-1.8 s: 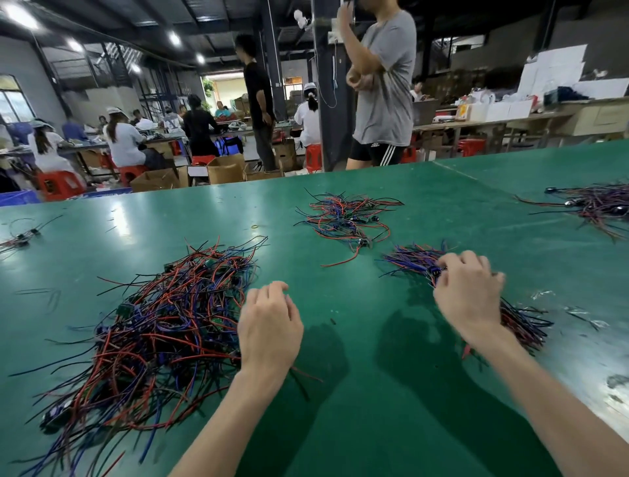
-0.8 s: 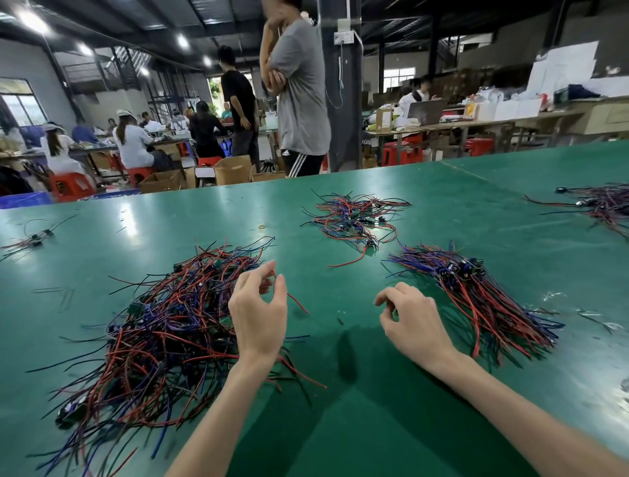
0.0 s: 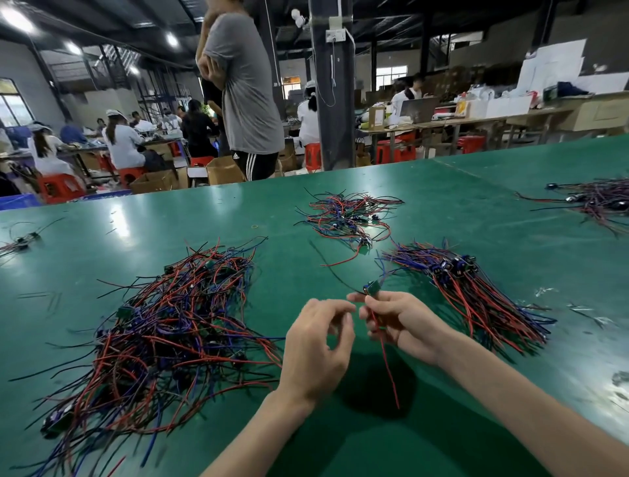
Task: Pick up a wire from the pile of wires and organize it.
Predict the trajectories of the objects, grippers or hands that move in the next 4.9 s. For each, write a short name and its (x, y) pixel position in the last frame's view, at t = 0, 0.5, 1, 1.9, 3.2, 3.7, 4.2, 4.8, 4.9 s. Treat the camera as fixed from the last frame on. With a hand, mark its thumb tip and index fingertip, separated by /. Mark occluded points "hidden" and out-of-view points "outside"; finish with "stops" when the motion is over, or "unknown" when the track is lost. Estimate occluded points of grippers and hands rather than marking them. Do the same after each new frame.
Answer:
red, blue and black wire with small module: (371, 289) (359, 299) (352, 296) (341, 322) (349, 318) (350, 328) (351, 334) (359, 333) (360, 333)
left hand: (349, 314)/(355, 308) (339, 324)/(345, 310) (353, 325)/(361, 325) (338, 302)/(339, 307) (344, 306)/(334, 313) (319, 296)/(319, 306) (294, 289)/(289, 294) (282, 286)/(281, 296) (279, 284)/(280, 296)
right hand: (361, 301)/(346, 299) (352, 316)/(342, 314) (352, 304)/(347, 316) (341, 322)/(336, 336) (346, 319)/(347, 330) (343, 331)/(344, 340) (340, 331)/(344, 342) (346, 330)/(350, 340) (347, 331)/(351, 339)

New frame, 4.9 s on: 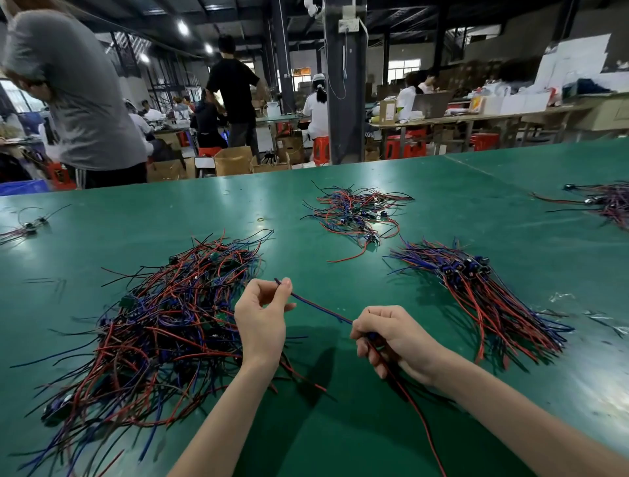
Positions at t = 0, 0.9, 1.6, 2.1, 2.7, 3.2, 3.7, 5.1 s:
red, blue and black wire with small module: (366, 332) (363, 346) (358, 338) (352, 321) (343, 314) (346, 315) (335, 302) (287, 290)
left hand: (284, 278)/(285, 292) (283, 280)/(278, 297) (269, 270)/(272, 281) (348, 311)/(353, 310) (340, 306)/(340, 305) (341, 307)/(347, 310) (328, 295)/(334, 298) (280, 281)/(286, 288)
right hand: (353, 330)/(356, 339) (341, 338)/(346, 346) (344, 333)/(346, 341) (349, 310)/(342, 325) (344, 324)/(345, 332) (349, 322)/(358, 337) (359, 317)/(365, 335) (365, 330)/(346, 336)

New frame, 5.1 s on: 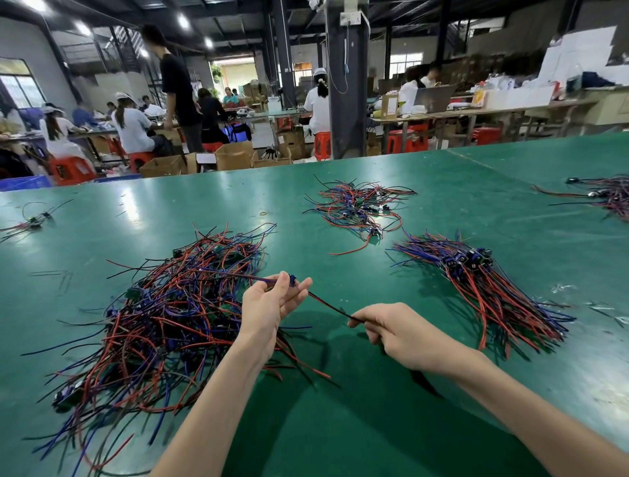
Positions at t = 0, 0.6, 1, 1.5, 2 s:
red, blue and black wire with small module: (292, 281) (289, 282) (293, 283) (289, 277) (345, 306)
left hand: (285, 273)/(291, 279) (283, 275)/(287, 280) (287, 276)/(292, 281) (284, 269)/(289, 276) (346, 297)/(346, 305)
right hand: (370, 320)/(350, 327) (357, 319)/(362, 340) (359, 317)/(363, 338) (372, 326)/(382, 345) (346, 314)/(354, 329)

